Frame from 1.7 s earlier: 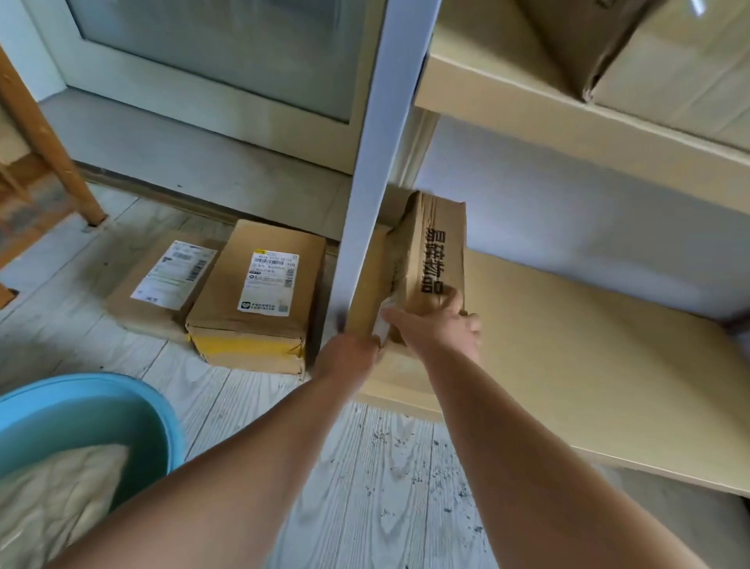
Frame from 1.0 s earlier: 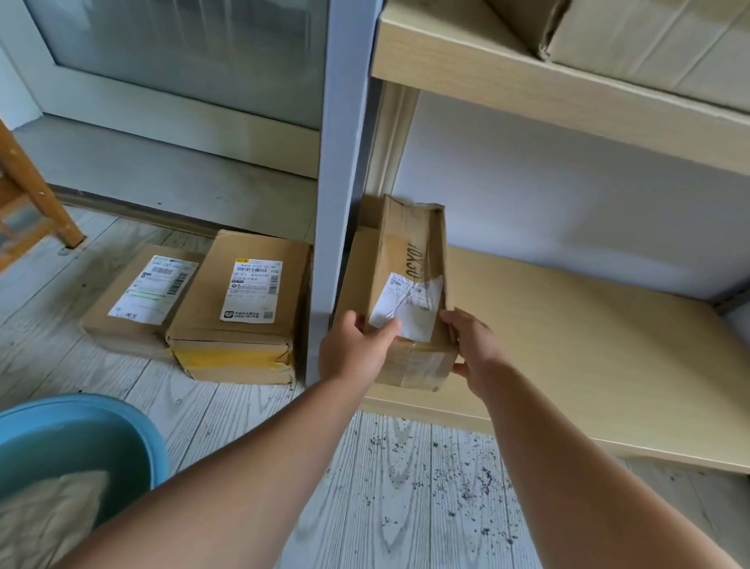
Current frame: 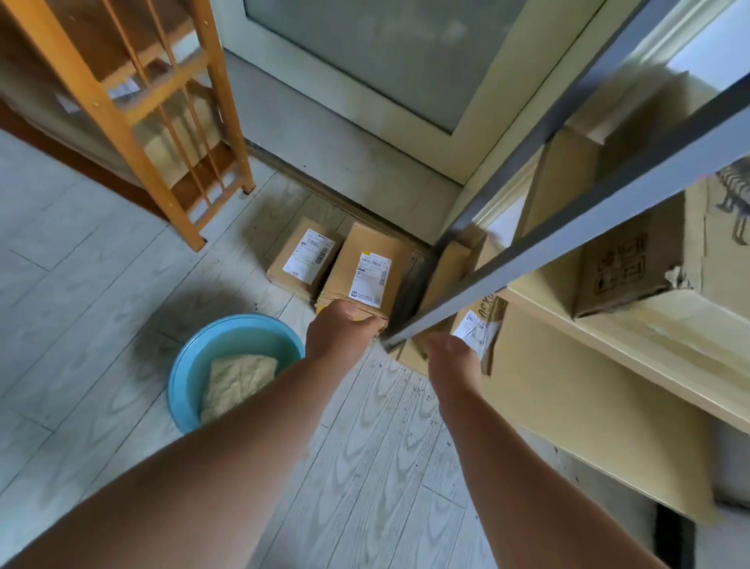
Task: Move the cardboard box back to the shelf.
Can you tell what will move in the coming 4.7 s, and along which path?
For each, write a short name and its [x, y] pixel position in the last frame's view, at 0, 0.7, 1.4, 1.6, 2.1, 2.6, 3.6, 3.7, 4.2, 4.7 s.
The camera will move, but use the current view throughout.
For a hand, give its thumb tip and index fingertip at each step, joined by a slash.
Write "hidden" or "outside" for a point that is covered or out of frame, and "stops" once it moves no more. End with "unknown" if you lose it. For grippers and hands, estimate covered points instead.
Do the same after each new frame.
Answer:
cardboard box with yellow tape: [367, 276] [367, 276] [372, 275] [373, 271] [359, 239] [339, 283] outside [580, 548] [561, 464] [558, 405]
left hand: [378, 312]/[355, 302] [341, 252]/[324, 252] [349, 276]/[330, 269] [348, 277]/[333, 269] [327, 235]/[311, 224] [269, 272]/[257, 251] outside outside/[577, 565] [613, 503]/[583, 464] [595, 438]/[562, 405]
right hand: [429, 342]/[421, 339] [381, 280]/[397, 278] [377, 296]/[394, 299] [376, 291]/[396, 290] [367, 259]/[399, 253] [335, 320]/[386, 314] outside outside [667, 557]/[679, 539] [638, 464]/[653, 454]

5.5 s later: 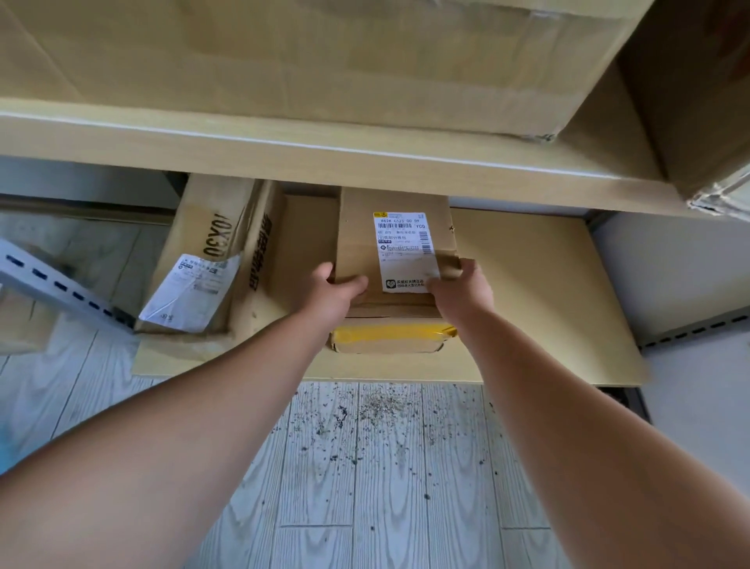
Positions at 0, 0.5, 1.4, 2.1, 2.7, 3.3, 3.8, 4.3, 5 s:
cardboard box with yellow tape: [396, 260] [395, 288] [384, 281] stops
small cardboard box with white label: [23, 319] [23, 319] [23, 319] [23, 319] [23, 319] [25, 301] outside outside hidden
left hand: [366, 275]/[327, 261] [329, 273]/[299, 265] unknown
right hand: [433, 276]/[452, 265] [424, 308]/[446, 290] unknown

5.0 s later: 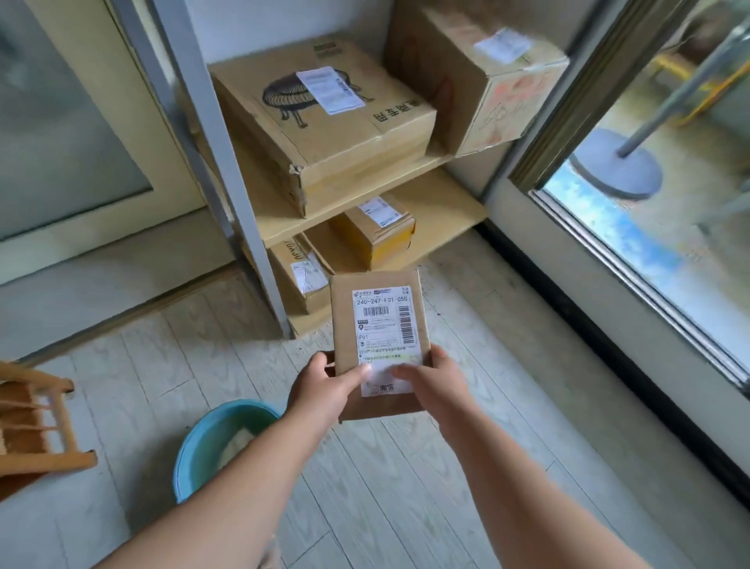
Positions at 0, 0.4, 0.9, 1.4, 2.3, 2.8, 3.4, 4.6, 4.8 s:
small cardboard box with white label: [380, 343] [429, 274] [465, 243] [489, 208] [477, 198] [445, 185] stops
left hand: [366, 360]/[346, 359] [421, 280]/[399, 278] [460, 247]/[446, 251] [488, 212]/[477, 216] [482, 201]/[473, 205] [445, 191]/[441, 193] [445, 186]/[432, 193] [390, 307]/[379, 314] [340, 357]/[333, 361]
right hand: [388, 368]/[399, 350] [435, 292]/[446, 282] [477, 253]/[480, 247] [500, 214]/[504, 210] [489, 201]/[486, 200] [454, 189]/[450, 180] [459, 188]/[459, 172] [398, 266]/[386, 263] [347, 318]/[336, 314]

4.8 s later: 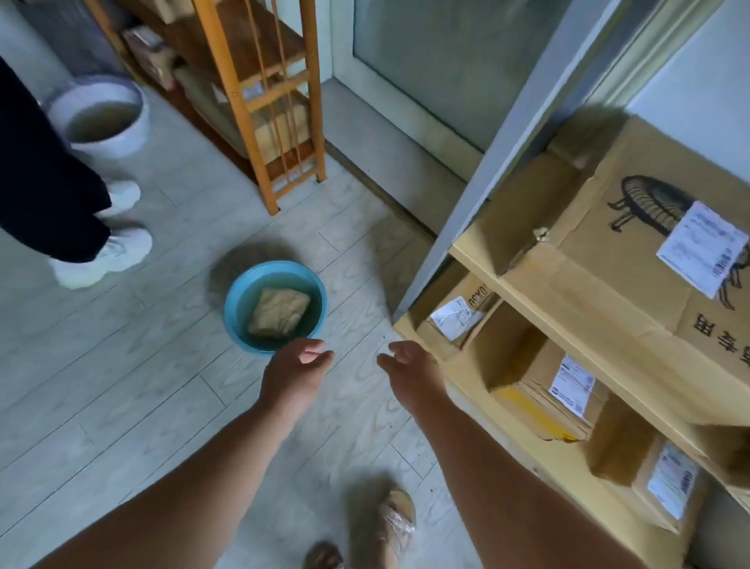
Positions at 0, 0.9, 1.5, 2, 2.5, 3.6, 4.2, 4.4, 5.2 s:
beige cloth: [278, 312] [278, 312] [273, 308] [279, 306] [280, 299] [278, 287] [277, 289] [280, 280] [287, 279]
left hand: [332, 350]/[328, 342] [269, 240]/[269, 239] [274, 287]/[265, 291] [291, 284]/[288, 292] [283, 257]/[291, 283] [280, 300]/[275, 301] [278, 308]/[274, 302] [283, 293]/[288, 286] [292, 266]/[292, 266]
right hand: [381, 349]/[389, 338] [299, 251]/[309, 256] [292, 297]/[310, 300] [291, 295]/[296, 297] [285, 287]/[296, 280] [283, 270]/[286, 273] [282, 266]/[290, 267] [286, 266]/[304, 264] [311, 268]/[322, 271]

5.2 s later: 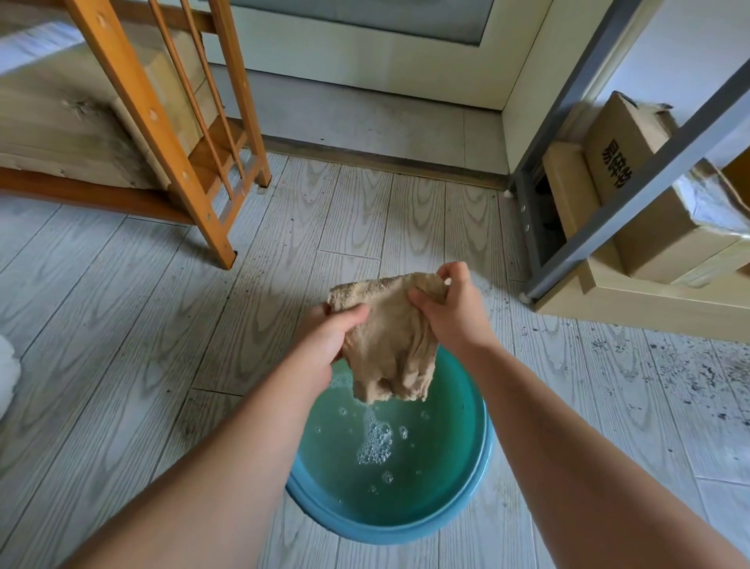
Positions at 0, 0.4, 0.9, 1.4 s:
beige cloth: [387, 334] [373, 309] [368, 306] [372, 318]
left hand: [377, 305]/[362, 310] [356, 279]/[332, 297] [337, 294]/[318, 308] [344, 293]/[340, 305]
right hand: [412, 286]/[435, 278] [396, 262]/[409, 241] [394, 274]/[419, 256] [403, 290]/[382, 282]

